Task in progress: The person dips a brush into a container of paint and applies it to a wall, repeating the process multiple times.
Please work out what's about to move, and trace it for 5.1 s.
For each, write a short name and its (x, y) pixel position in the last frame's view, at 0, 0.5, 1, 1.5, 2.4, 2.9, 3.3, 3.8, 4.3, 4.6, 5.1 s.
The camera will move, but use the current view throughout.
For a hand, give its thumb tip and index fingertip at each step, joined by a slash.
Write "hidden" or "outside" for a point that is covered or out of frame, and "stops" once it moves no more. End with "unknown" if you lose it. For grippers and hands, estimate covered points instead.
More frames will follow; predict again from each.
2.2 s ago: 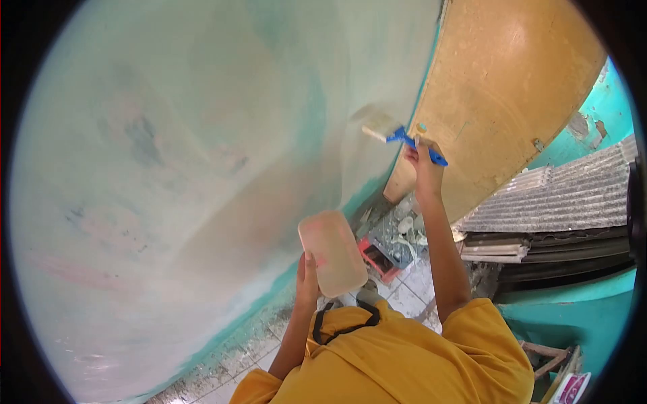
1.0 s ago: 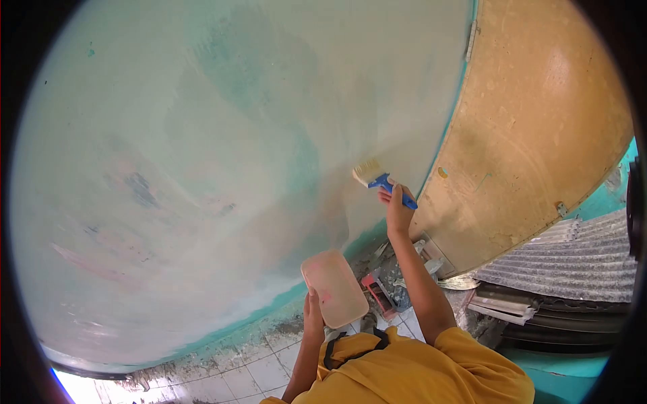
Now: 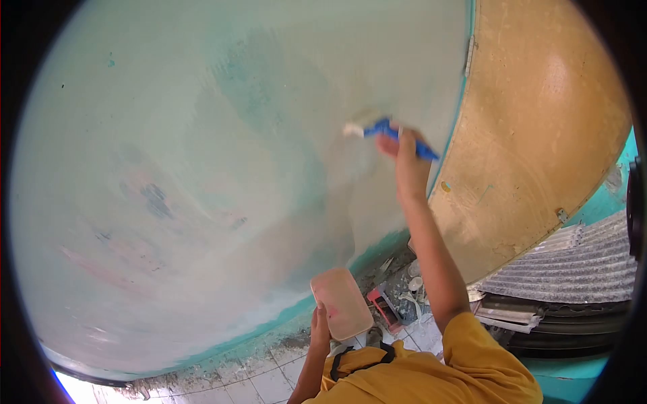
blue-handled paintbrush: (383, 127) (380, 175) (376, 39) (378, 127) (381, 115) (380, 218) (381, 165) (377, 194) (372, 228) (372, 190) (372, 234)
pink plastic paint container: (342, 304) (340, 303) (332, 304) (318, 308) (314, 309) (319, 310) (330, 307) (337, 309) (334, 311) stops
left hand: (318, 304)/(328, 302) (318, 304)/(328, 302) (308, 303)/(323, 301) (295, 304)/(311, 304) (290, 304)/(306, 304) (296, 306)/(308, 305) (307, 305)/(318, 303) (314, 308)/(322, 307) (312, 313)/(322, 310) stops
right hand: (404, 129)/(391, 127) (396, 179)/(387, 176) (408, 50)/(391, 46) (396, 124)/(388, 125) (405, 124)/(392, 119) (391, 218)/(384, 216) (401, 175)/(390, 168) (390, 196)/(383, 192) (385, 228)/(377, 225) (387, 195)/(377, 191) (379, 236)/(375, 235)

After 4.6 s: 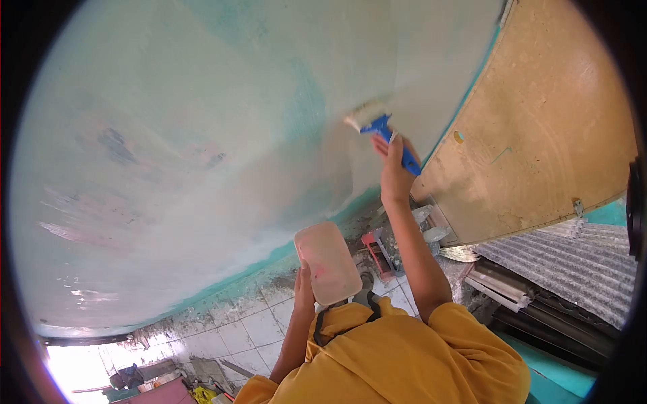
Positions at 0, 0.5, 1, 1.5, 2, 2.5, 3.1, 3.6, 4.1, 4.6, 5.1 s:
blue-handled paintbrush: (380, 126) (374, 176) (370, 141) (344, 150) (347, 183) (297, 124) (337, 209) (316, 255) (320, 262) (366, 249) (396, 191)
pink plastic paint container: (328, 264) (324, 264) (322, 264) (298, 271) (290, 278) (284, 277) (286, 274) (292, 262) (307, 259) (333, 250) (329, 251)
left hand: (301, 263)/(313, 261) (296, 266)/(310, 260) (295, 265)/(307, 258) (271, 268)/(287, 264) (263, 274)/(279, 271) (258, 274)/(277, 271) (259, 272)/(273, 269) (271, 259)/(279, 250) (293, 257)/(290, 248) (315, 246)/(314, 240) (309, 252)/(312, 245)
right hand: (398, 135)/(386, 129) (382, 180)/(377, 178) (387, 154)/(376, 145) (357, 153)/(350, 149) (360, 193)/(355, 186) (319, 134)/(312, 126) (347, 212)/(344, 209) (326, 251)/(332, 258) (321, 256)/(332, 261) (372, 240)/(382, 247) (407, 192)/(404, 198)

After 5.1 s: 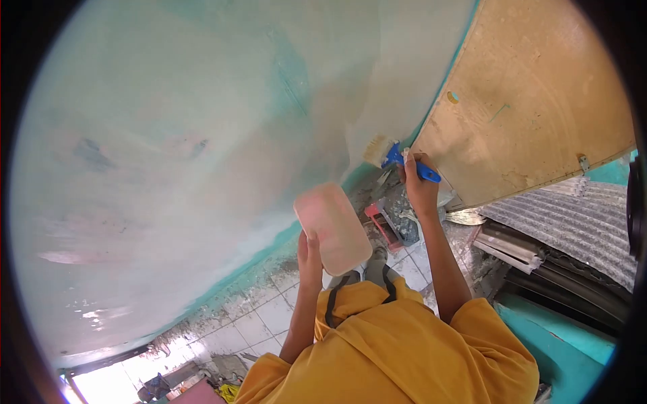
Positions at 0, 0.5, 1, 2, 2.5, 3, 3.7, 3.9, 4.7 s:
blue-handled paintbrush: (395, 157) (369, 161) (381, 118) (369, 165) (375, 141) (367, 166) (366, 178) (367, 160) (365, 168)
pink plastic paint container: (333, 228) (313, 246) (303, 254) (312, 257) (313, 261) (316, 264) (321, 261) stops
left hand: (311, 232)/(314, 224) (290, 248)/(296, 241) (281, 254)/(288, 247) (292, 257)/(301, 250) (292, 264)/(300, 254) (297, 268)/(303, 258) (304, 265)/(308, 257) stops
right hand: (408, 156)/(405, 163) (379, 164)/(374, 162) (400, 132)/(390, 125) (380, 169)/(375, 166) (390, 152)/(384, 145) (375, 168)/(371, 167) (373, 179)/(370, 178) (380, 164)/(374, 160) (375, 172)/(373, 171)

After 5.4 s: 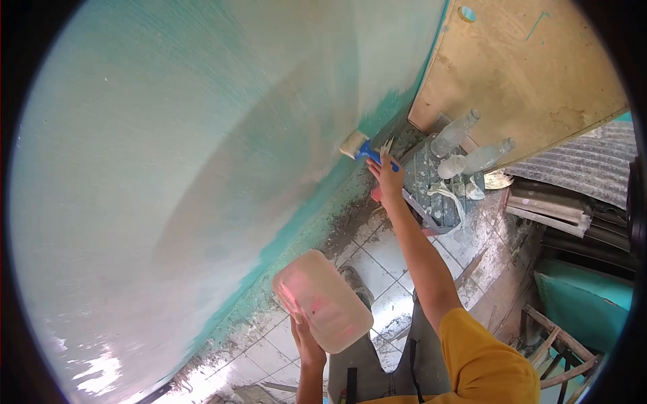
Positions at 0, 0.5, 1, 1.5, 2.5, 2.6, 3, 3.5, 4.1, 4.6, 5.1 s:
blue-handled paintbrush: (365, 150) (362, 152) (366, 130) (361, 165) (347, 157) (351, 156) (345, 177) (310, 47) (302, 123) (331, 173) (233, 129)
pink plastic paint container: (322, 301) (320, 298) (327, 304) (327, 306) (318, 307) (318, 307) (318, 310) (300, 323) (278, 325) (277, 334) (279, 343)
left hand: (294, 313)/(303, 295) (291, 307)/(300, 288) (302, 311)/(308, 295) (304, 313)/(308, 297) (293, 316)/(299, 298) (292, 314)/(300, 297) (291, 321)/(298, 302) (263, 340)/(277, 310) (244, 339)/(258, 312) (248, 350)/(258, 322) (247, 359)/(260, 331)
right hand: (383, 152)/(375, 153) (380, 160)/(371, 159) (393, 147)/(383, 143) (372, 169)/(367, 169) (372, 169)/(363, 166) (377, 171)/(366, 166) (360, 180)/(354, 181) (400, 71)/(366, 64) (344, 122)/(329, 121) (357, 185)/(350, 181) (297, 152)/(279, 142)

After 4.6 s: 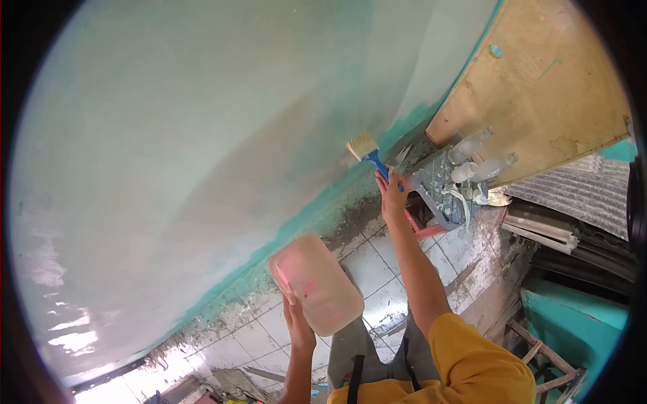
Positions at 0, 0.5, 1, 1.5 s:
blue-handled paintbrush: (372, 157) (369, 89) (358, 174) (351, 131)
pink plastic paint container: (316, 285) (318, 293) (302, 296) (295, 299)
left hand: (289, 296)/(294, 276) (288, 305)/(295, 284) (276, 307)/(281, 290) (268, 309)/(278, 290)
right hand: (392, 169)/(386, 166) (415, 112)/(396, 106) (378, 185)/(370, 183) (387, 158)/(372, 145)

